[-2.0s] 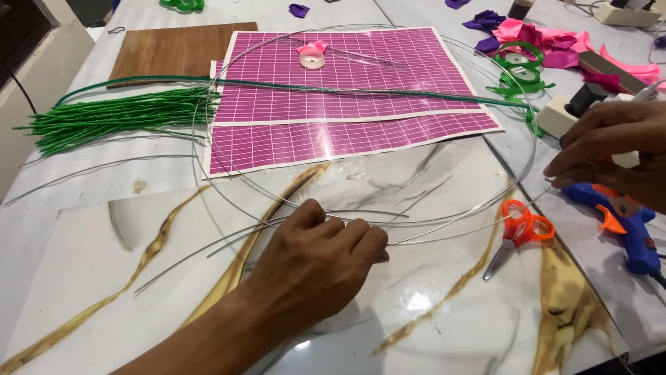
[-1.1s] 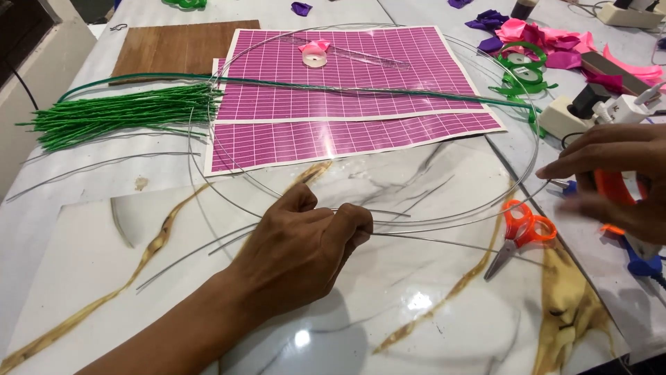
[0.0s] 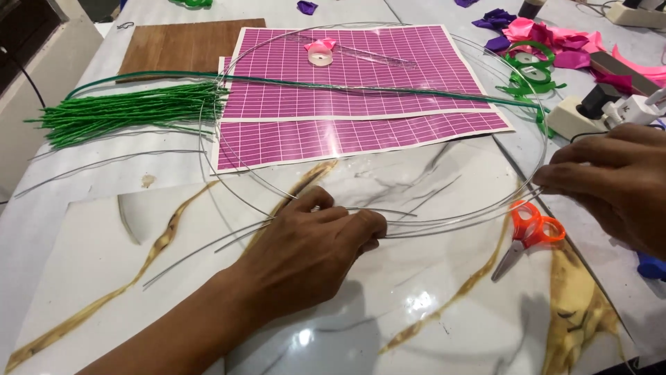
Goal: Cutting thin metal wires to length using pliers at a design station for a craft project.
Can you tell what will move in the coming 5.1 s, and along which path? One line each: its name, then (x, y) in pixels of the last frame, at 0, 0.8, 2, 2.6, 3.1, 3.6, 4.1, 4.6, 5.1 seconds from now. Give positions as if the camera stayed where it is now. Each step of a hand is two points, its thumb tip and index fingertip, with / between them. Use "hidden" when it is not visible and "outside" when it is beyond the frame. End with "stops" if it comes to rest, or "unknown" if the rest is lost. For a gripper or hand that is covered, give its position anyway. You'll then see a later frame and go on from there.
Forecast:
orange and black pliers: hidden (573, 195) (585, 225) (569, 309) (515, 336) (500, 298) (481, 250) (471, 257) (435, 316)
large coil of thin silver wire: (373, 130) (370, 141) (369, 140) (363, 140) stops
short silver wire piece: (453, 228) (452, 239) (449, 250) (436, 251) (430, 247) (427, 247) stops
left hand: (366, 232)/(373, 237) (359, 271)/(399, 268) (383, 258)/(396, 271) (389, 254)/(405, 253) (383, 258)/(394, 266) (376, 262)/(390, 267) (379, 263)/(390, 275) (384, 265)/(392, 274) (393, 264)/(396, 271)
right hand: (545, 186)/(534, 182) (506, 208)/(497, 177) (511, 222)/(522, 211) (577, 273)/(548, 250) (573, 291)/(595, 291) unknown

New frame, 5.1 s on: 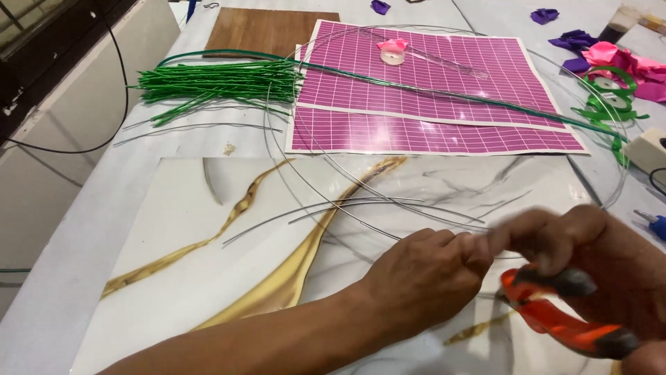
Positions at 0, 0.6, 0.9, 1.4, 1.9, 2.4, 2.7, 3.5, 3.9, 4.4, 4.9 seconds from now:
orange and black pliers: (557, 307) (551, 274) (517, 198) (372, 136) (363, 168) (362, 171) (364, 171) (371, 169) (380, 168) (383, 166) (399, 125)
short silver wire piece: (502, 257) (502, 258) (503, 259) (510, 262) (508, 263) hidden hidden hidden hidden hidden (490, 230)
left hand: (463, 264)/(465, 271) (462, 263)/(465, 272) (460, 261)/(465, 273) (465, 264)/(471, 267) (464, 267)/(472, 272) (460, 264)/(473, 269) (463, 267)/(472, 271) (444, 260)/(467, 267) (447, 260)/(467, 269) (444, 269)/(451, 294) (468, 130)/(392, 34)
right hand: (623, 351)/(545, 273) (542, 267)/(575, 246) (584, 101)/(604, 118) (365, 108)/(386, 82) (355, 142)/(372, 123) (342, 162)/(377, 125) (345, 162)/(378, 125) (357, 164)/(357, 109) (363, 154)/(370, 110) (375, 139)/(375, 106) (373, 122)/(382, 97)

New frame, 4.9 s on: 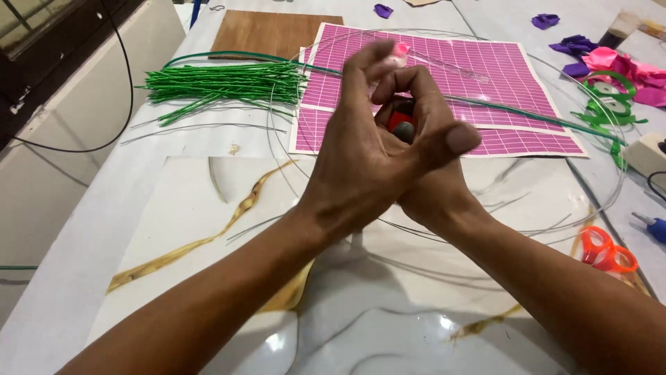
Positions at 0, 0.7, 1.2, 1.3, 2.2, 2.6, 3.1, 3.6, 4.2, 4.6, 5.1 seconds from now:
orange and black pliers: (399, 130) (372, 202) (383, 164) (378, 159) (370, 127) (368, 126) (375, 126) (370, 125) (364, 124) (354, 127) (363, 148)
short silver wire piece: (484, 235) (484, 235) (484, 235) (484, 235) (469, 222) (472, 214) (478, 203) (484, 189) stops
left hand: (464, 138)/(392, 43) (417, 105)/(383, 62) (348, 100)/(358, 66) (335, 97)/(348, 63) (409, 102)/(413, 115) (403, 106)/(408, 117) (414, 112)/(391, 137) (390, 131)/(377, 138) (389, 132)/(396, 113) (380, 135)/(386, 121) (383, 137)/(391, 114)
right hand: (373, 128)/(381, 103) (360, 126)/(376, 99) (348, 107)/(360, 99) (352, 107)/(359, 98) (424, 217)/(421, 218) (440, 215)/(412, 211) (415, 134)/(422, 70) (288, 150)/(312, 145) (385, 75)/(373, 51) (386, 212)/(375, 205) (424, 209)/(408, 154)

